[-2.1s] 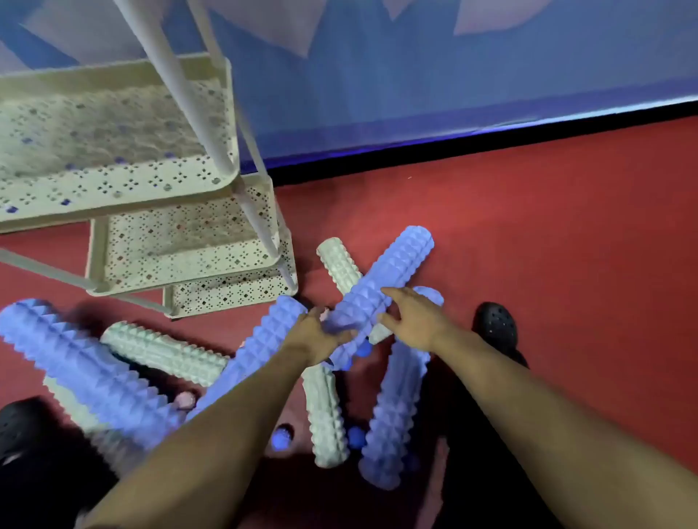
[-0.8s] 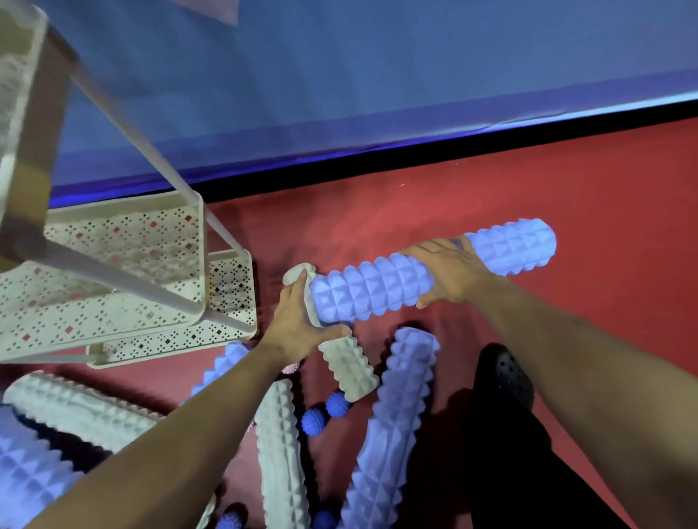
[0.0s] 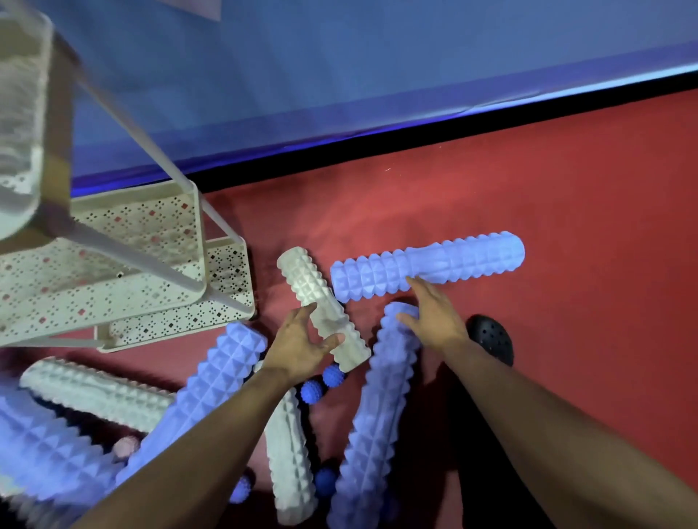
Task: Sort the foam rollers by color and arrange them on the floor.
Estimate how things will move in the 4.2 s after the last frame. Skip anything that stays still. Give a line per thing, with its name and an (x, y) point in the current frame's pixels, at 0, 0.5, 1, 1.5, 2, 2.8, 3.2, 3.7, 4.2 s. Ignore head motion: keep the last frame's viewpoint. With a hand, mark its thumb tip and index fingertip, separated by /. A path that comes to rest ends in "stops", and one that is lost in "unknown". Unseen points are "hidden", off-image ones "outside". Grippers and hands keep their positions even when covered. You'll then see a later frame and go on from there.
blue foam roller: (377, 412) (377, 412) (377, 412) (377, 412) (381, 410) (479, 319) (471, 326) (451, 306) (447, 302)
left hand: (344, 336)/(315, 303) (300, 504)/(281, 448) outside/(289, 493) (370, 472)/(355, 455) (393, 462)/(361, 433) (371, 348)/(370, 339) (359, 349)/(346, 342) (342, 330)/(330, 326) (389, 270)/(377, 254)
right hand: (400, 316)/(409, 278) (344, 474)/(369, 416) (357, 527)/(374, 455) (391, 458)/(409, 407) (392, 437)/(409, 403) (465, 312)/(452, 326) (471, 306)/(448, 325) (445, 295)/(431, 303) (436, 300)/(428, 303)

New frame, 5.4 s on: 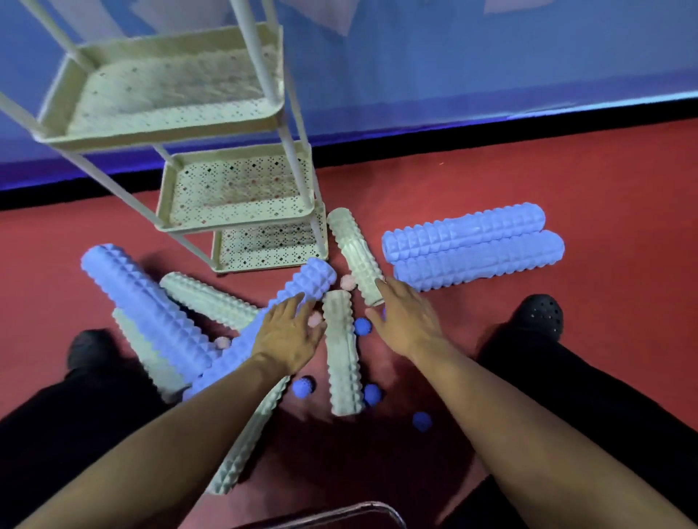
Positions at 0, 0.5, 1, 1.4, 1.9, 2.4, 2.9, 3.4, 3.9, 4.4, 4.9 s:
blue foam roller: (256, 330) (256, 330) (273, 331) (273, 335) (306, 309) (435, 291) (489, 306) (492, 306) (475, 300) (478, 298) (488, 292)
left hand: (324, 323)/(311, 300) (239, 374)/(218, 347) (248, 370)/(225, 350) (250, 369)/(227, 352) (268, 355)/(248, 326) (394, 332)/(380, 291) (448, 318)/(418, 290) (415, 340)/(400, 309) (407, 337)/(385, 305) (396, 316)/(374, 298) (328, 319)/(304, 302)
right hand: (369, 308)/(378, 278) (279, 347)/(294, 314) (276, 349)/(286, 317) (270, 350)/(281, 317) (289, 324)/(308, 314) (422, 277)/(432, 293) (498, 278)/(503, 310) (491, 278)/(499, 310) (471, 277)/(485, 306) (469, 280)/(474, 309) (382, 304)/(393, 291)

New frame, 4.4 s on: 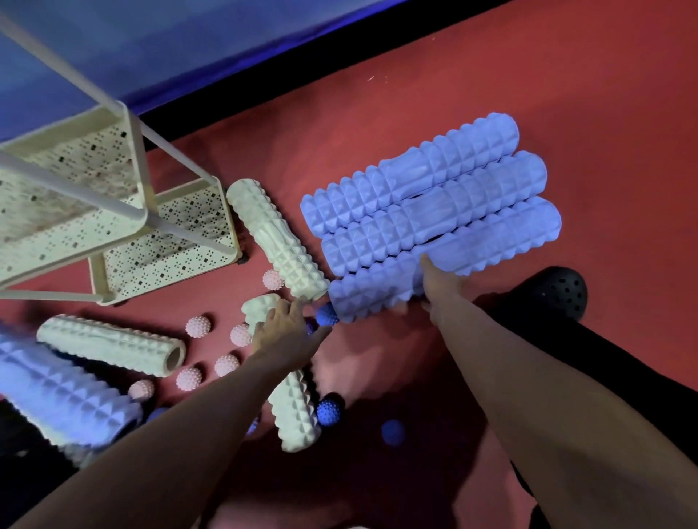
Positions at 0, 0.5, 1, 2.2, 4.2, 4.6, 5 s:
blue foam roller: (55, 387) (55, 387) (55, 387) (16, 385) (293, 379) (461, 352) (464, 324)
left hand: (330, 324)/(303, 301) (215, 374)/(188, 348) (74, 446)/(55, 443) (27, 412)/(38, 443) outside (332, 454)/(308, 356) (362, 359)/(353, 360)
right hand: (422, 250)/(441, 275) (285, 338)/(305, 307) (111, 433)/(121, 373) (62, 436)/(76, 382) (55, 506)/(357, 389) (440, 320)/(448, 344) (451, 291)/(467, 327)

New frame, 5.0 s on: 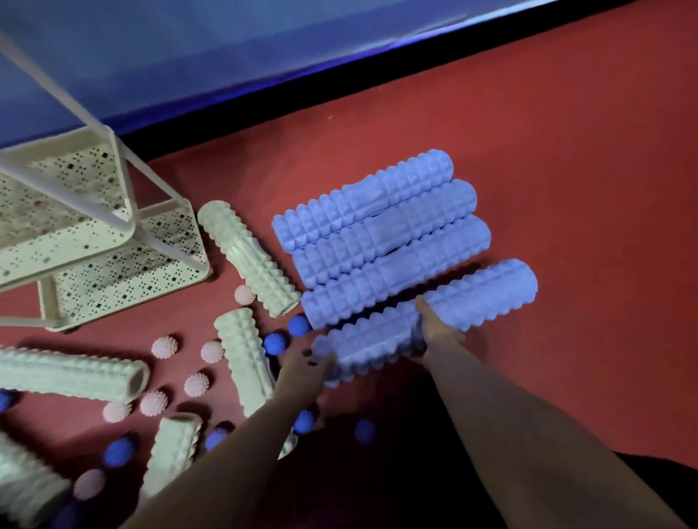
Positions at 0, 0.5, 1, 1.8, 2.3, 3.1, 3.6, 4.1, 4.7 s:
blue foam roller: (423, 321) (420, 306) (426, 300) (420, 300) stops
pale green foam roller: (169, 460) (169, 460) (169, 460) (169, 460) (169, 460) (169, 460) (169, 460) (169, 460) (160, 481)
left hand: (339, 357)/(330, 359) (351, 351)/(352, 358) (356, 347)/(354, 352) (279, 372)/(266, 351) outside/(106, 488) outside outside (161, 490)/(143, 462) (191, 454)/(153, 448)
right hand: (411, 292)/(425, 324) (391, 308)/(413, 327) (389, 307)/(407, 317) (343, 319)/(365, 302) (205, 474)/(237, 411) outside outside/(146, 493) (209, 451)/(229, 397) (255, 396)/(269, 360)

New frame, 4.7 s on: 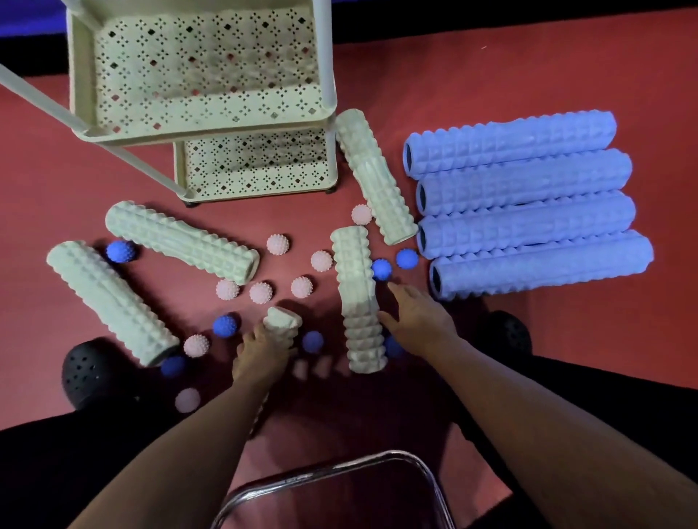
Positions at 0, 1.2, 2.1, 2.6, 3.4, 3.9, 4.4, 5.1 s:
blue foam roller: (540, 265) (540, 265) (540, 265) (540, 265) (548, 265) (560, 213) (553, 193) (552, 191)
pale green foam roller: (267, 360) (396, 339) (513, 369) (490, 373) (513, 374) (507, 343) (466, 335) (474, 326)
left hand: (298, 346)/(259, 332) (420, 281)/(415, 281) (457, 323)/(443, 324) (466, 297)/(436, 298) (492, 267)/(478, 280) (495, 208)/(474, 223) (466, 193)/(455, 218) (404, 283)/(383, 285)
right hand: (380, 310)/(391, 282) (382, 349)/(385, 323) (502, 368)/(526, 354) (485, 376)/(498, 355) (514, 350)/(516, 326) (496, 316)/(508, 292) (478, 312)/(491, 292) (461, 306)/(473, 296)

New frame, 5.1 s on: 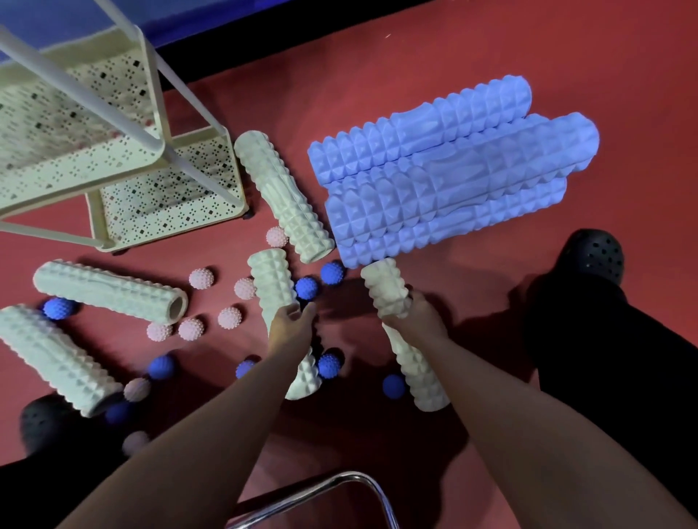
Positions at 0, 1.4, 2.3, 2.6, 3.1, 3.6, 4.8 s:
pale green foam roller: (406, 334) (409, 349) stops
pale green foam roller: (284, 322) (338, 334) (464, 321) (444, 320) (438, 321) (438, 298) (438, 298)
left hand: (311, 303)/(299, 307) (348, 367)/(337, 359) (370, 342)/(354, 329) (375, 331)/(361, 322) (347, 333)/(331, 321) (188, 431)/(176, 396) (44, 390)/(41, 412)
right hand: (380, 317)/(400, 302) (318, 334)/(333, 318) (440, 332)/(471, 305) (426, 324)/(451, 301) (418, 310)/(428, 299) (250, 394)/(275, 342) outside/(25, 364)

